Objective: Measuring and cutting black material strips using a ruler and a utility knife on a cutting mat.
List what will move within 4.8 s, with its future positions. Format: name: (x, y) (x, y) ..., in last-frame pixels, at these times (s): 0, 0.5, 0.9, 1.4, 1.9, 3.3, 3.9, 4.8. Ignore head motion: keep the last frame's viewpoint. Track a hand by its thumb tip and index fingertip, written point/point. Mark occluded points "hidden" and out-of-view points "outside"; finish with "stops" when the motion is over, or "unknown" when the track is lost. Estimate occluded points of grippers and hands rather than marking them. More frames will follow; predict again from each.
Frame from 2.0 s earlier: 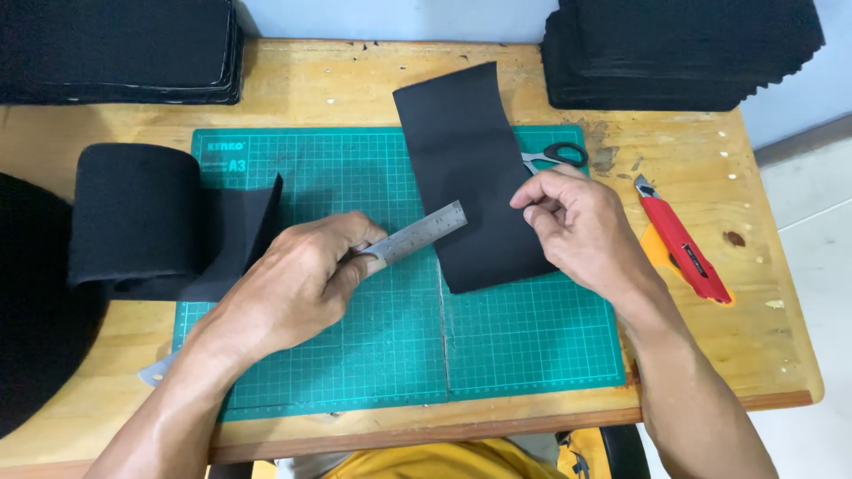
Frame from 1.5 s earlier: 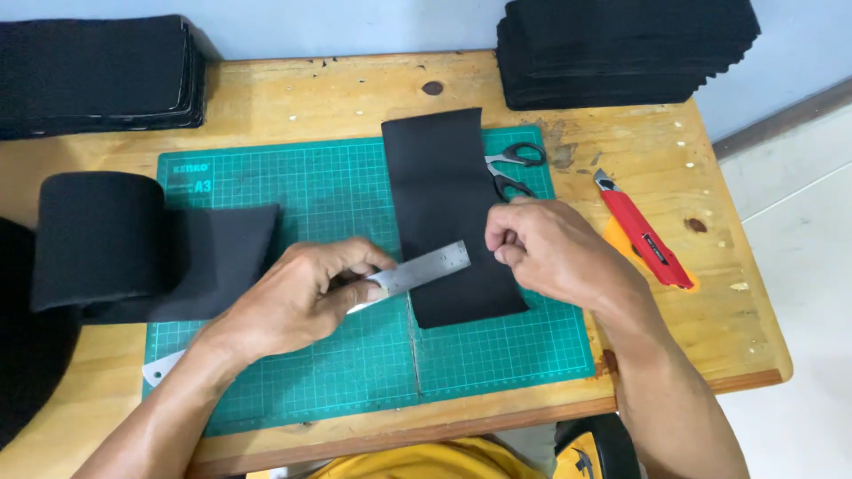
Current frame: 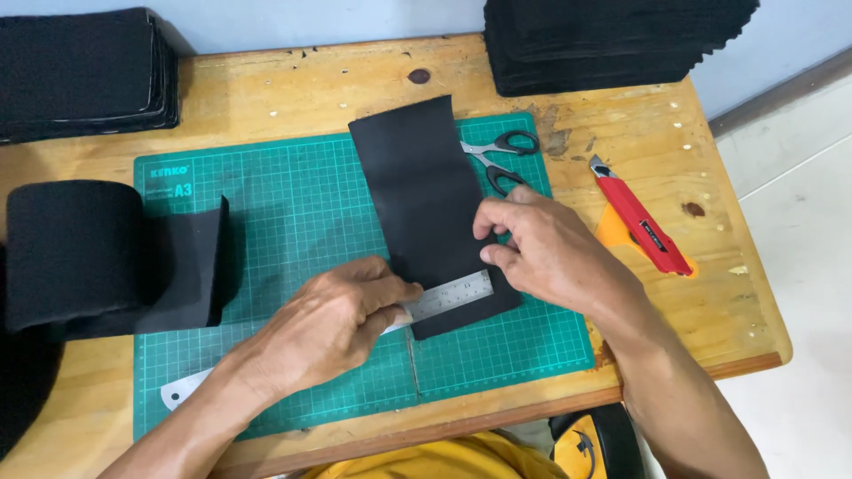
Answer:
steel ruler: (333, 338) (333, 331) (336, 334) (340, 322) (339, 322) (345, 327) (340, 312) (339, 323)
left hand: (401, 312)/(421, 289) (395, 305)/(421, 280) (394, 307)/(424, 282) (402, 297)/(427, 277) (401, 299)/(427, 267) (404, 246)/(398, 254) (413, 274)/(406, 231) (403, 305)/(410, 277)
right hand: (485, 254)/(483, 242) (491, 235)/(483, 238) (503, 239)/(486, 244) (516, 235)/(495, 239) (490, 280)/(491, 276) (495, 288)/(491, 281) (493, 286)/(485, 274) (493, 294)/(488, 283)

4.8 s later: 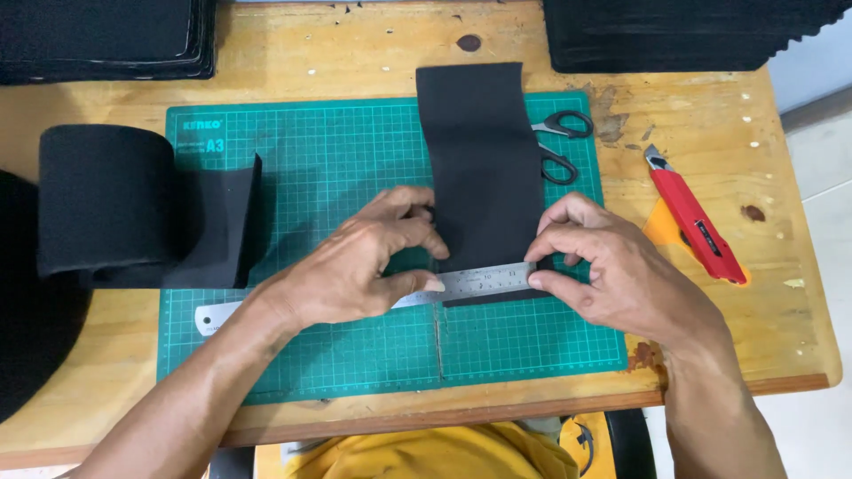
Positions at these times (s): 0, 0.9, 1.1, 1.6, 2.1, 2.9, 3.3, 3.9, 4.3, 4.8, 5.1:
left hand: (436, 286)/(445, 257) (429, 273)/(448, 248) (427, 286)/(447, 248) (431, 300)/(449, 272) (423, 299)/(445, 288) (418, 314)/(447, 286) (417, 317)/(446, 290) stops

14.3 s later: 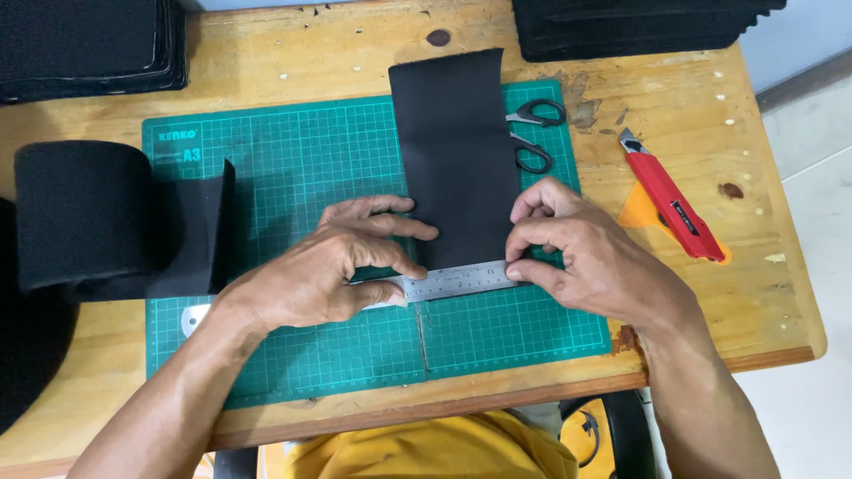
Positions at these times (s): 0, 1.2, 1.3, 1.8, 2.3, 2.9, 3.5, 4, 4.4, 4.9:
red utility knife: (671, 198) (671, 198) (671, 198) (662, 184) (692, 202) (548, 337) (532, 340) stops
left hand: (400, 303)/(426, 287) (496, 288)/(505, 284) (492, 284)/(496, 288) (480, 267)/(497, 287) (481, 271)/(503, 281) (459, 271)/(504, 286) (466, 273)/(507, 282) (457, 273)/(510, 281) (458, 272)/(509, 282) (464, 272)/(506, 281)
right hand: (508, 273)/(512, 271) (511, 273)/(515, 268) (510, 273)/(516, 268) (663, 203)/(667, 188) (695, 230)/(704, 167) (563, 360)/(555, 291) (551, 366)/(544, 302) (545, 368)/(541, 303) (544, 366)/(541, 303) (548, 373)/(539, 303)

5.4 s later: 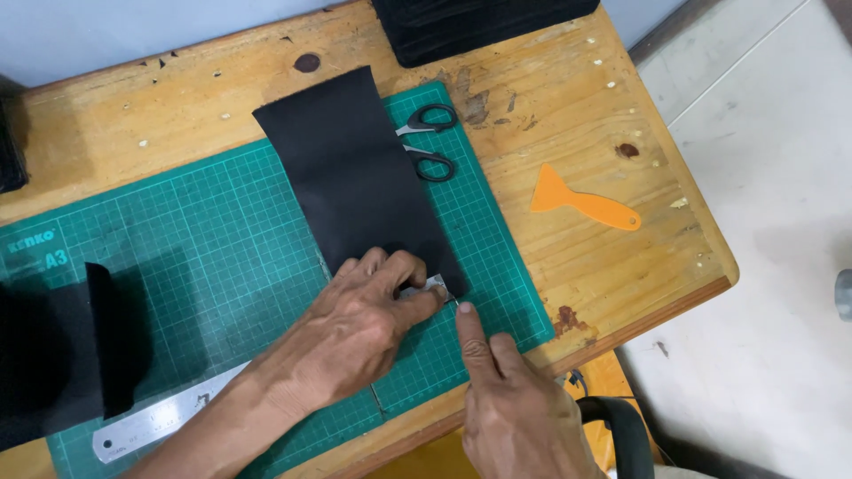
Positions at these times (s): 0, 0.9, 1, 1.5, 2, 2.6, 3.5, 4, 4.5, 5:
red utility knife: (473, 346) (484, 363) (492, 372) (493, 361) (493, 360) (529, 287) (576, 192) (595, 228) stops
left hand: (407, 304)/(444, 295) (411, 303)/(444, 298) (409, 300)/(443, 299) (412, 300)/(446, 299) (411, 299)/(442, 300) (404, 302)/(443, 297) (417, 302)/(447, 296) (411, 301)/(445, 301) (414, 303)/(449, 300) (421, 318)/(422, 304)
right hand: (476, 385)/(467, 306) (493, 391)/(478, 318) (506, 398)/(489, 319) (497, 374)/(472, 309) (485, 365)/(471, 301) (473, 391)/(465, 320) (556, 221)/(543, 175) (469, 302)/(464, 286) (462, 297)/(456, 284) (501, 303)/(460, 300)

